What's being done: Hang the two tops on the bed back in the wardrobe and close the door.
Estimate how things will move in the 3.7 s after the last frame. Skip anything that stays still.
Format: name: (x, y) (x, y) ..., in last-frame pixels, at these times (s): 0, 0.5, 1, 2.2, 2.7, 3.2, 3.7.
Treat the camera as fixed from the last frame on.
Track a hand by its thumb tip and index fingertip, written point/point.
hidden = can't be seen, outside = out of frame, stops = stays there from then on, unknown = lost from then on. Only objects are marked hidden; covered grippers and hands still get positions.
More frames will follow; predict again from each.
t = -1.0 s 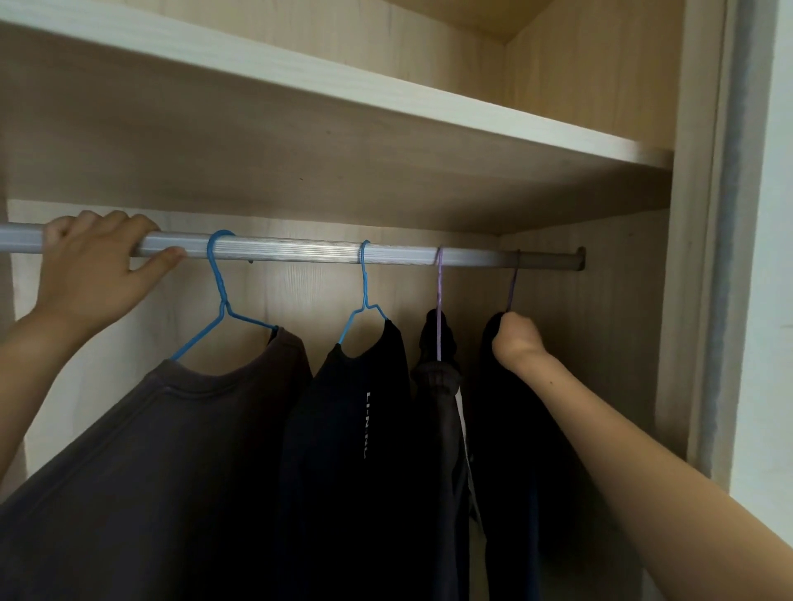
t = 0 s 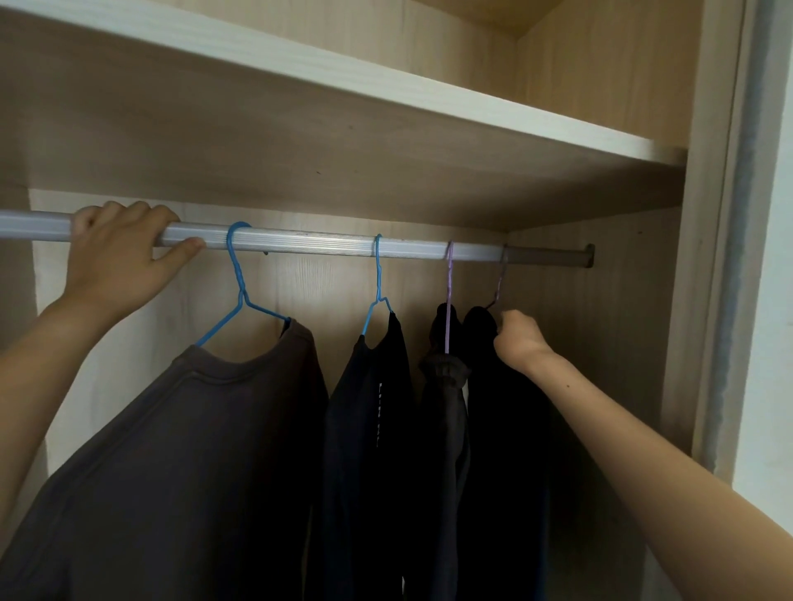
navy top on a hanger: (506, 440) (538, 519) (538, 519) hidden hidden hidden hidden
white sliding wardrobe door with patterned glass strip: (768, 372) (768, 372) (768, 372) outside outside outside hidden
right hand: (510, 336)/(500, 332) (518, 438)/(505, 406) outside outside outside outside outside

